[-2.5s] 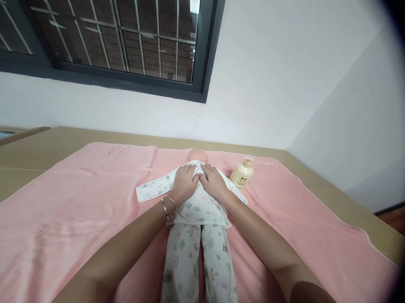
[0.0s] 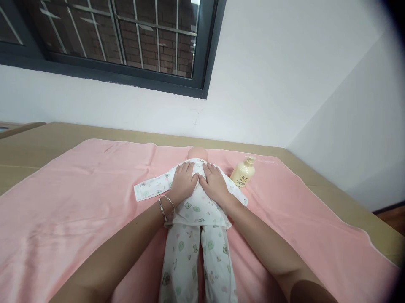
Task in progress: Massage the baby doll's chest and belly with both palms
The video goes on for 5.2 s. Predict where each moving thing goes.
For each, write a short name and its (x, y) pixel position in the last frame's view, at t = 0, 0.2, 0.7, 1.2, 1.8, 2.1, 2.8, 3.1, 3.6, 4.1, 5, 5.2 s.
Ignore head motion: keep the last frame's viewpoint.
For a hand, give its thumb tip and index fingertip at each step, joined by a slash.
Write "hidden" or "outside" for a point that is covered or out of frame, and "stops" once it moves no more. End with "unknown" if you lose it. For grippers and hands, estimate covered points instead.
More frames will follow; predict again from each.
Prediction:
right hand: (200, 175)/(203, 163) (200, 174)/(203, 164) (201, 174)/(203, 164) (201, 173)/(203, 164) (201, 174)/(202, 164) (199, 173)/(202, 164) (203, 172)/(202, 164) (202, 173)/(202, 164) (201, 177)/(200, 166) (202, 173)/(202, 162) (204, 176)/(201, 168) (207, 169)/(204, 163)

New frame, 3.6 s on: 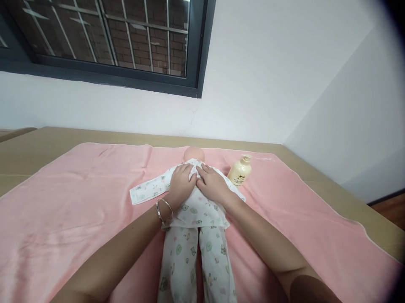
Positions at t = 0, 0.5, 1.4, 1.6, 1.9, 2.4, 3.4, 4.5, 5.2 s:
right hand: (198, 178)/(196, 166) (198, 174)/(198, 163) (200, 177)/(197, 168) (203, 170)/(200, 163) (203, 170)/(201, 164) (202, 170)/(199, 166) (201, 171)/(200, 164) (199, 173)/(196, 163) (198, 172)/(197, 164)

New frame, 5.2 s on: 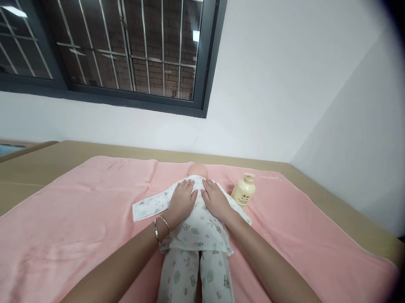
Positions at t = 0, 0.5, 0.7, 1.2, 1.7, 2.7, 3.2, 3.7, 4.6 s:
left hand: (196, 190)/(196, 182) (196, 191)/(196, 182) (198, 192)/(200, 186) (197, 192)/(196, 184) (197, 192)/(197, 182) (194, 190)/(195, 182) (188, 190)/(192, 182) (188, 190)/(191, 183) (225, 163)/(237, 169)
right hand: (203, 189)/(202, 180) (204, 190)/(202, 181) (204, 192)/(201, 182) (203, 190)/(206, 182) (203, 191)/(205, 181) (204, 190)/(205, 176) (199, 199)/(194, 186) (195, 200)/(196, 186) (243, 182)/(242, 174)

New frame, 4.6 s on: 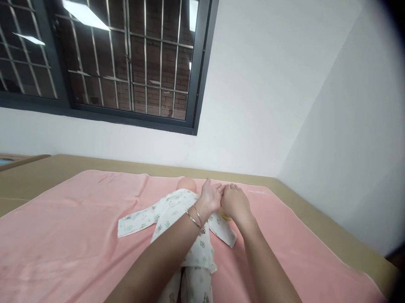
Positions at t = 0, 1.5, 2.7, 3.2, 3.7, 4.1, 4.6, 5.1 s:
right hand: (227, 195)/(226, 188) (186, 279)/(202, 236) unknown

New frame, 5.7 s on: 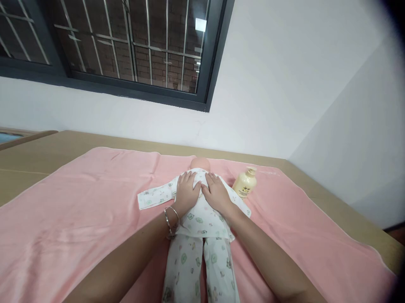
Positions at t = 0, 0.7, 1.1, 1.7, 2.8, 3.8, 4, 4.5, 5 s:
left hand: (198, 182)/(197, 173) (197, 183)/(198, 177) (199, 183)/(199, 174) (200, 181)/(197, 173) (197, 183)/(195, 174) (198, 186)/(200, 182) (199, 185)/(199, 174) (198, 186)/(198, 181) (199, 186)/(201, 179)

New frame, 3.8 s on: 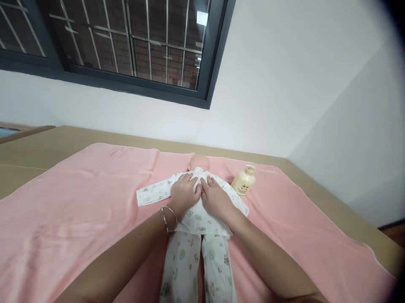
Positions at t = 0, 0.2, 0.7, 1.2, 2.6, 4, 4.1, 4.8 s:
left hand: (197, 184)/(198, 179) (198, 183)/(198, 172) (197, 183)/(197, 179) (198, 184)/(200, 177) (196, 182)/(194, 172) (197, 182)/(199, 175) (197, 182)/(200, 173) (196, 183)/(197, 180)

